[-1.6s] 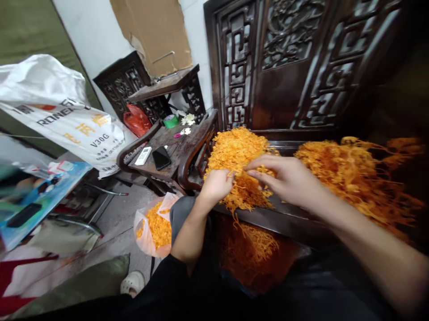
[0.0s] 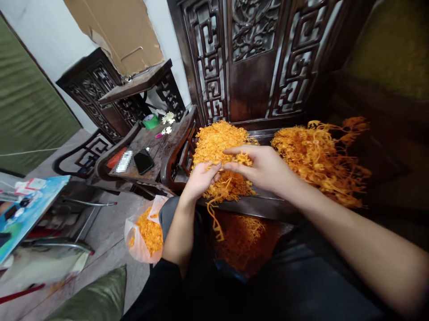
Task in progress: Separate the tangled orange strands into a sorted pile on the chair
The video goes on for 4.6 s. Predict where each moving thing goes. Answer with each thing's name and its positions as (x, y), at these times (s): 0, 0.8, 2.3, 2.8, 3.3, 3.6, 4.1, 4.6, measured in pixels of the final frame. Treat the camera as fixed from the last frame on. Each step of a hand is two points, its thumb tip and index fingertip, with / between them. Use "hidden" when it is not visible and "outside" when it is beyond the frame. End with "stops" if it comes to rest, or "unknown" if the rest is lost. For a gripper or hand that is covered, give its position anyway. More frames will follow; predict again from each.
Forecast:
orange branched plastic sprig: (219, 190) (172, 172) (246, 212) (279, 265) (229, 225) hidden hidden hidden
orange branched plastic sprig: hidden hidden hidden hidden hidden hidden (316, 140) (348, 91)
handful of small orange florets: (241, 159) (234, 125) hidden hidden hidden hidden hidden hidden
left hand: (224, 161)/(217, 178) (171, 146)/(181, 165) (208, 174)/(202, 193) (202, 145)/(202, 151) (209, 139)/(210, 136) (236, 131)/(236, 126) (314, 144)/(322, 136) unknown
right hand: (224, 162)/(221, 156) (230, 130)/(228, 128) (223, 186)/(224, 191) (264, 239)/(272, 258) (241, 236)/(234, 237) unknown

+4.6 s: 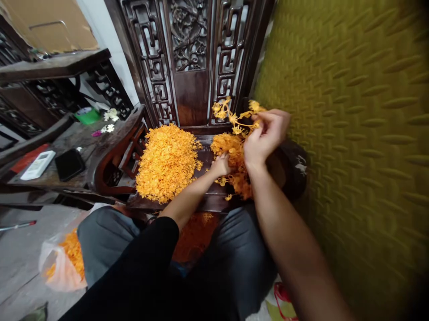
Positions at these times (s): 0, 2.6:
orange branched plastic sprig: (236, 116) (162, 174)

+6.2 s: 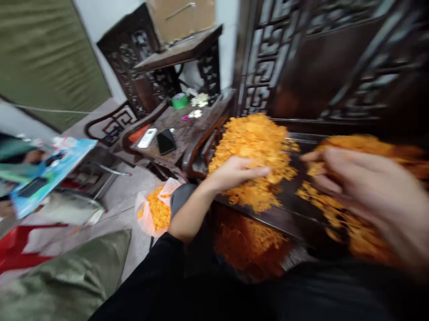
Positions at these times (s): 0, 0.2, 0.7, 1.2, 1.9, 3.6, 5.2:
orange branched plastic sprig: (258, 183) (265, 173) (281, 180) (277, 173) (275, 172) (271, 256) (273, 220)
handful of small orange florets: (316, 169) (313, 173) hidden hidden (350, 168) outside (332, 237)
left hand: (280, 172)/(268, 178) (278, 154)/(264, 170) (304, 194)/(292, 186) (301, 176)/(295, 165) (300, 180)/(294, 168) (276, 263)/(251, 246) (283, 222)/(282, 215)
right hand: (331, 163)/(309, 168) (309, 145)/(283, 156) (316, 141)/(292, 153) (307, 162)/(297, 168) (313, 160)/(314, 171) outside (302, 222)/(294, 211)

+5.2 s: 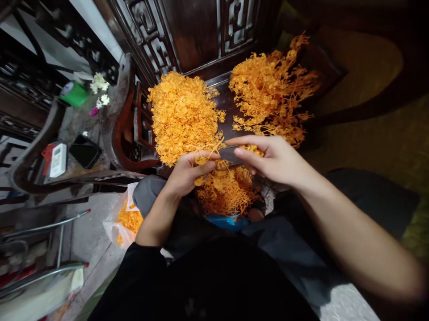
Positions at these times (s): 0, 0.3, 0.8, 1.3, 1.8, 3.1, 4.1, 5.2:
orange branched plastic sprig: (213, 166) (216, 166) (212, 170) (213, 174) (214, 166) (219, 159) (222, 154) (213, 170)
handful of small orange florets: (252, 150) (236, 161) (257, 145) (347, 115) (247, 161) (253, 151) (253, 144) (230, 163)
left hand: (218, 162)/(218, 157) (224, 162)/(218, 165) (221, 162)/(213, 172) (221, 157)/(214, 167) (221, 158)/(219, 149) (219, 168)/(208, 154) (217, 167)/(198, 126) (205, 157)/(200, 128)
right hand: (231, 152)/(225, 147) (215, 168)/(216, 167) (241, 142)/(233, 136) (278, 124)/(266, 133) (225, 164)/(223, 160) (245, 151)/(238, 150) (234, 138)/(239, 147) (213, 168)/(208, 166)

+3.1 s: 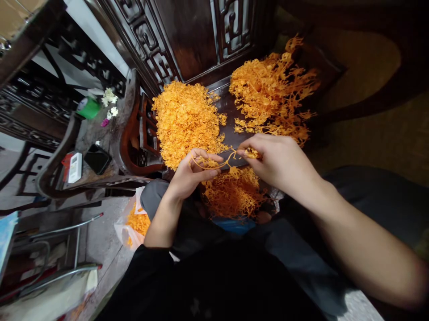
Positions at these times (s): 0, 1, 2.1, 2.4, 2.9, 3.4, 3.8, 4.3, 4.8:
orange branched plastic sprig: (219, 162) (220, 158) (212, 173) (215, 175) (208, 175) (211, 178) (221, 177) (216, 180) (190, 183)
handful of small orange florets: (252, 153) (250, 146) (229, 166) (238, 160) (259, 148) (232, 180) (240, 162) (240, 154) (288, 118)
left hand: (218, 171)/(207, 158) (216, 170)/(195, 133) (203, 161)/(199, 134) (203, 164)/(191, 136) (199, 157)/(194, 136) (202, 156)/(198, 142) (225, 174)/(219, 188) (223, 170)/(211, 187) (179, 151)/(177, 172)
right hand: (244, 154)/(238, 153) (231, 142)/(237, 150) (212, 172)/(208, 170) (234, 153)/(228, 155) (232, 153)/(223, 147) (215, 197)/(210, 178) (223, 163)/(227, 171) (223, 149)/(230, 167) (264, 113)/(255, 121)

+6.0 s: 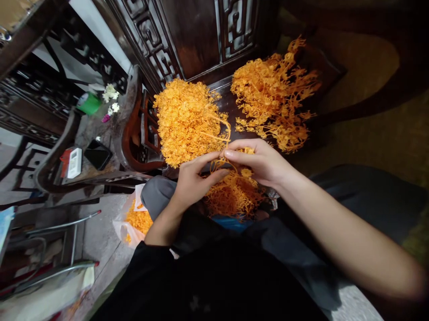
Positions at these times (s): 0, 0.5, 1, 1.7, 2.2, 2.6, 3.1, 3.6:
orange branched plastic sprig: (223, 150) (217, 156) (209, 177) (211, 165) (210, 169) (209, 165) (217, 173) (220, 175)
handful of small orange florets: (247, 152) (233, 157) (237, 157) (242, 157) (277, 127) (237, 158) (234, 160) (249, 158)
left hand: (224, 171)/(225, 155) (213, 157)/(207, 155) (209, 163)/(199, 165) (221, 165)/(213, 155) (216, 160)/(206, 158) (220, 165)/(208, 161) (227, 174)/(201, 173) (220, 168)/(198, 170)
right hand: (222, 154)/(223, 159) (214, 159)/(210, 150) unknown

